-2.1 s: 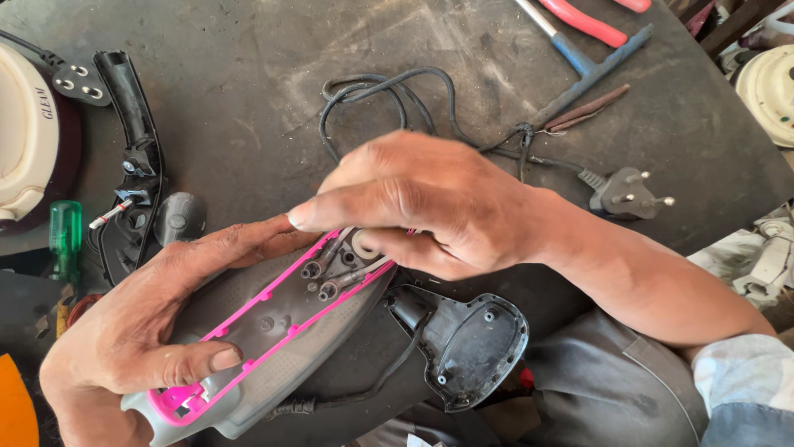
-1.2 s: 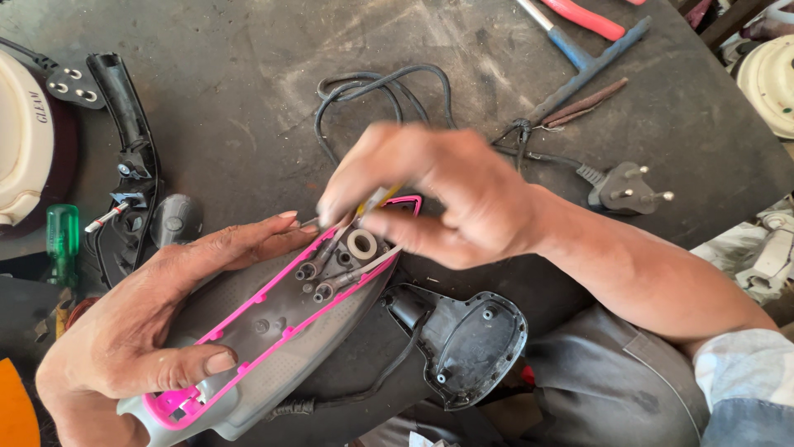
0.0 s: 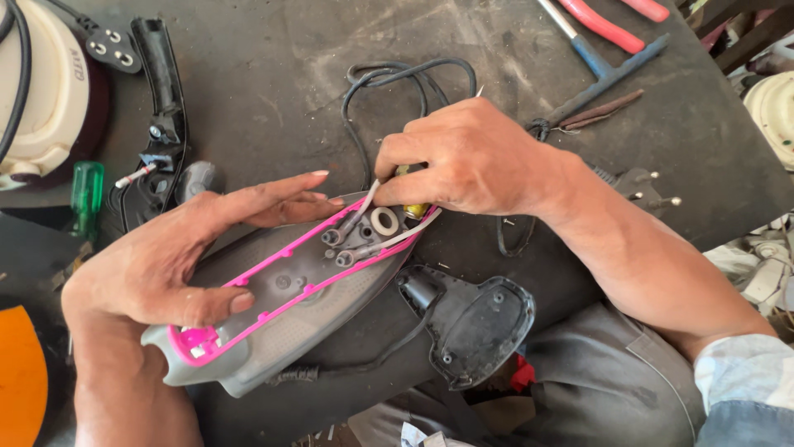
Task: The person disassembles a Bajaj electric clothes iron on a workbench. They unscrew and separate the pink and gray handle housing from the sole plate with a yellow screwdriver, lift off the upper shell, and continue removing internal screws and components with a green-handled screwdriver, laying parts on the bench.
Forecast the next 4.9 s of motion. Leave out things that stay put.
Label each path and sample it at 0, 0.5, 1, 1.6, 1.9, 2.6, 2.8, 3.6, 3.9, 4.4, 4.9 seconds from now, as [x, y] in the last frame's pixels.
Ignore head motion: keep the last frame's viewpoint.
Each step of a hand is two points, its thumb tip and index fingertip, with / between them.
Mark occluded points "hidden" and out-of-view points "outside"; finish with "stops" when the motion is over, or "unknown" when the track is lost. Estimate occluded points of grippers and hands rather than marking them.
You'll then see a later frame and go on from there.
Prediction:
gray and pink clothes iron: [288, 288] [266, 378] [278, 422] [308, 428] [307, 438] [249, 441] [230, 438] [227, 406] [253, 378] [259, 375] [249, 375]
yellow-handled screwdriver: [416, 201] [418, 254] [501, 243] [487, 325] [484, 348] hidden hidden [361, 323] [403, 292] [400, 327] [338, 342]
left hand: [240, 307]/[314, 179] [212, 407]/[306, 245] outside/[315, 284] outside/[342, 290] outside/[341, 296] outside/[291, 292] outside/[273, 289] [178, 437]/[269, 266] [207, 404]/[290, 247] [218, 399]/[296, 246] [205, 398]/[282, 246]
right hand: [403, 192]/[380, 197] [395, 262]/[373, 247] [440, 245]/[450, 231] [465, 348]/[484, 306] [457, 377]/[462, 342] [396, 421]/outside [357, 426]/[337, 441] [366, 368]/[328, 367] [378, 343]/[359, 346] [397, 332]/[365, 324] [373, 337]/[341, 341]

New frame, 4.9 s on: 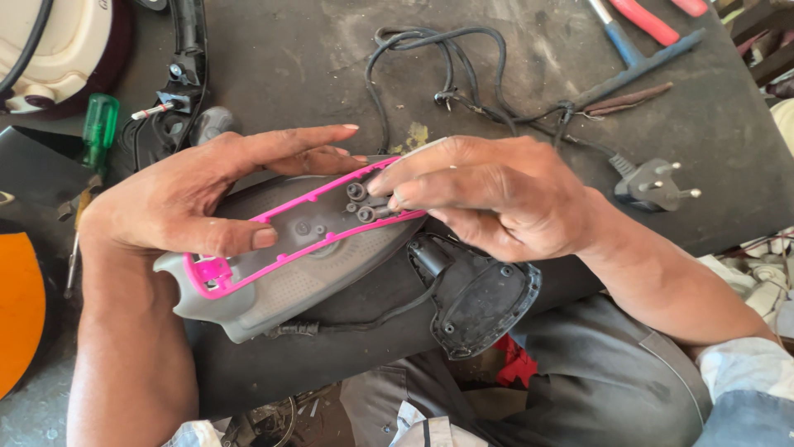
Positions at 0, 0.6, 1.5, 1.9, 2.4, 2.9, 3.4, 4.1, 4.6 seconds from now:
gray and pink clothes iron: [310, 237] [204, 247] [139, 269] [154, 261] [244, 209] [282, 195] [280, 193] [274, 201] [256, 224]
yellow-handled screwdriver: [399, 201] [330, 203] [296, 217] [311, 202] [389, 167] [414, 151] [440, 133] [475, 163] [469, 172]
left hand: [273, 250]/[346, 130] [169, 259]/[244, 122] [32, 285]/[202, 133] [93, 278]/[209, 125] [189, 226]/[294, 89] [228, 207]/[323, 84] [233, 201]/[325, 82] [222, 212]/[318, 89] [195, 241]/[305, 103]
right hand: [421, 213]/[407, 189] [331, 214]/[312, 186] [297, 236]/[250, 194] [320, 214]/[256, 174] [381, 186]/[373, 146] [406, 176]/[401, 147] [423, 173]/[404, 156] [439, 189]/[413, 178] [417, 186]/[399, 181]

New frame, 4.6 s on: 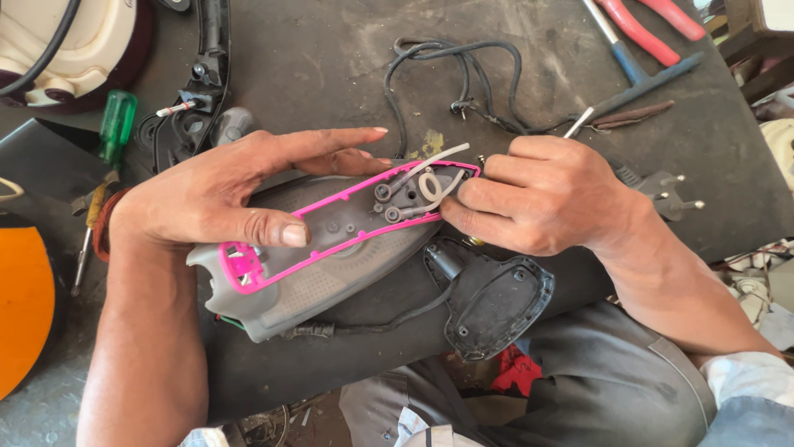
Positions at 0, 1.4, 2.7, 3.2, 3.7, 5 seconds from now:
gray and pink clothes iron: [337, 237] [340, 242] [358, 229] [357, 235] [357, 235] [407, 227]
yellow-handled screwdriver: [515, 192] [509, 179] [548, 144] [548, 142] [566, 132] [671, 153]
left hand: [299, 252]/[375, 127] [281, 254]/[302, 87] [326, 219]/[302, 111] [334, 234]/[273, 60] [317, 256]/[304, 75] [331, 178]/[327, 101]
right hand: [464, 203]/[449, 199] [477, 209]/[460, 156] [502, 176]/[482, 125] [504, 178]/[484, 131] [510, 178]/[487, 127] [714, 115]/[617, 115]

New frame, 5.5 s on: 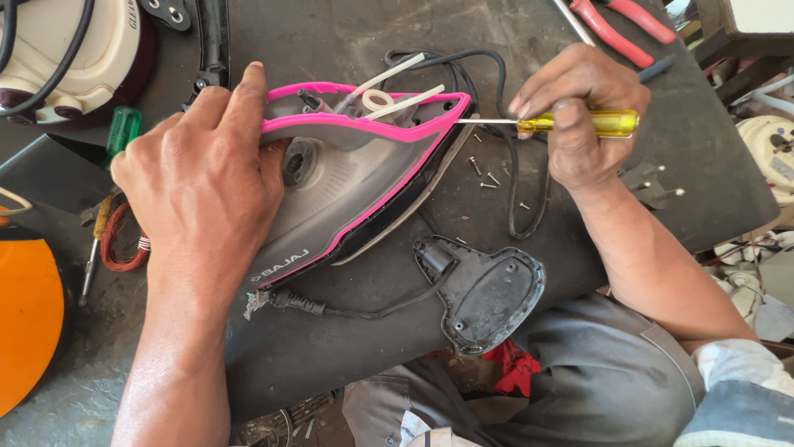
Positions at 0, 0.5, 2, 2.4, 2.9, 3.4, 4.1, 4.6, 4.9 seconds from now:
gray and pink clothes iron: [341, 174] [297, 174] [214, 211] [206, 210] [212, 203] [208, 238] [219, 246] [236, 233] [237, 237]
yellow-handled screwdriver: [564, 123] [490, 130] [467, 147] [456, 156] [450, 183] [456, 212] [509, 147] [364, 207] [368, 214]
left hand: [271, 137]/[254, 65] [230, 140]/[209, 76] [178, 211]/[131, 59] [161, 220]/[125, 61] [163, 205]/[138, 72] [159, 277]/[170, 113] [56, 281]/[183, 126] [75, 305]/[210, 151] [66, 202]/[232, 101]
right hand: [572, 114]/[534, 107] [481, 128]/[468, 117] [411, 152]/[414, 143] [409, 153]/[408, 148] [422, 190]/[408, 185] [429, 211]/[410, 210] [463, 139]/[457, 113] [338, 245]/[308, 176] [345, 236]/[314, 185]

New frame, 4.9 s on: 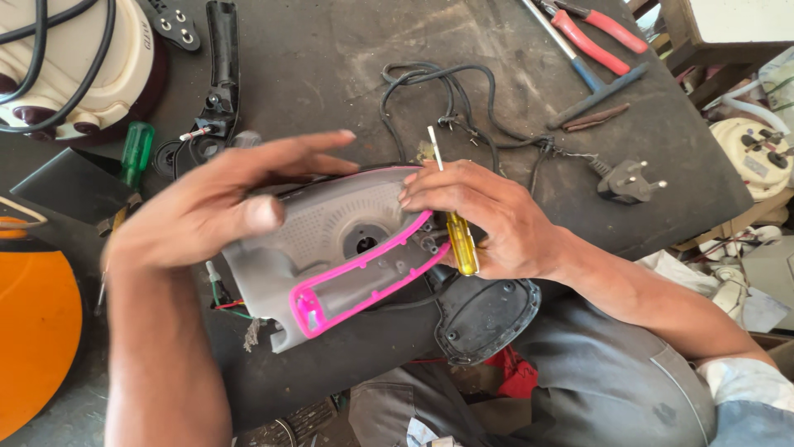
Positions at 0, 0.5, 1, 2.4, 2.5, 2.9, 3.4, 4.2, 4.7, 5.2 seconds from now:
gray and pink clothes iron: [337, 251] [335, 246] [333, 233] [305, 256] [304, 256] [306, 260] [323, 247] [327, 237] [329, 246] [321, 249]
yellow-handled screwdriver: [457, 226] [455, 211] [491, 182] [428, 199] [448, 181] [481, 84] [466, 82] [469, 152] [425, 218] [442, 195]
small gray valve with white tube: [434, 243] [434, 243] [434, 243] [395, 212] [392, 210] [429, 140] [434, 108] [414, 133] stops
small gray valve with white tube: [428, 226] [428, 226] [428, 226] [428, 226] [428, 226] [428, 226] [428, 226] [428, 226] [419, 214] [404, 195]
left hand: [277, 223]/[346, 131] [225, 138]/[345, 141] [280, 214]/[340, 131] [301, 266]/[316, 182] [296, 262]/[305, 180] [300, 269]/[305, 183] [296, 270]/[329, 179] [285, 278]/[342, 199] [293, 286]/[340, 207] [289, 279]/[330, 202]
right hand: [429, 247]/[412, 202] [425, 237]/[410, 187] [447, 211]/[423, 191] [404, 212]/[370, 198] [396, 204]/[352, 194] [434, 120]/[417, 103] [431, 95]/[427, 76] [430, 170]/[408, 152] [427, 210]/[391, 197] [429, 176]/[389, 169]

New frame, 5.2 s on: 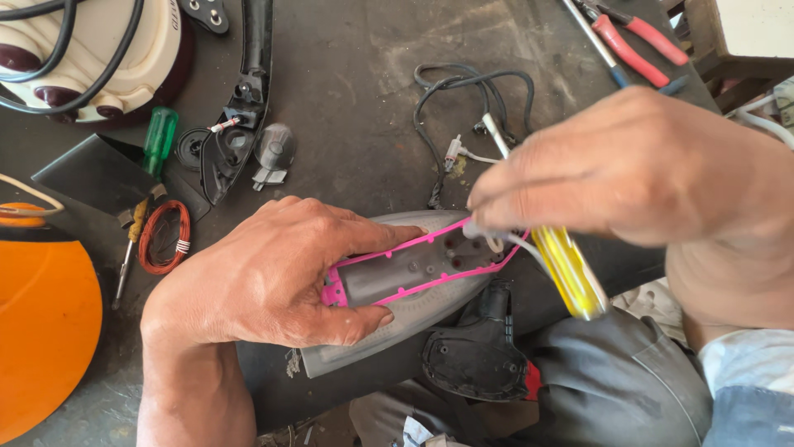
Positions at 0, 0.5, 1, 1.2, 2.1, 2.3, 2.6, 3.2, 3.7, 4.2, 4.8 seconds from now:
gray and pink clothes iron: [399, 286] [407, 247] [430, 230] [434, 231] [406, 234] [407, 243] [411, 256] [416, 262] [426, 216] [391, 165] [377, 162]
yellow-handled screwdriver: [552, 248] [520, 109] [567, 146] [529, 213] [529, 187] [532, 204] [543, 209] [554, 227] [576, 212] [545, 163] [544, 197]
small gray valve with white tube: [488, 232] [482, 106] [492, 121] [492, 121] hidden hidden hidden hidden hidden hidden hidden
left hand: [367, 317]/[407, 235] [363, 299]/[419, 200] [399, 268]/[452, 160] [418, 265]/[448, 144] [311, 299]/[349, 94] [312, 302]/[347, 104] [305, 306]/[351, 135] [290, 305]/[334, 168] [310, 259]/[328, 143] [285, 210]/[318, 180] [272, 205]/[305, 178]
right hand: [535, 225]/[491, 212] [505, 106]/[489, 92] [512, 177]/[507, 139] [514, 284]/[465, 182] [479, 223]/[475, 160] [482, 238]/[478, 175] [502, 240]/[494, 170] [518, 246]/[509, 173] [532, 209]/[519, 135] [497, 142]/[473, 110] [509, 198]/[478, 103]

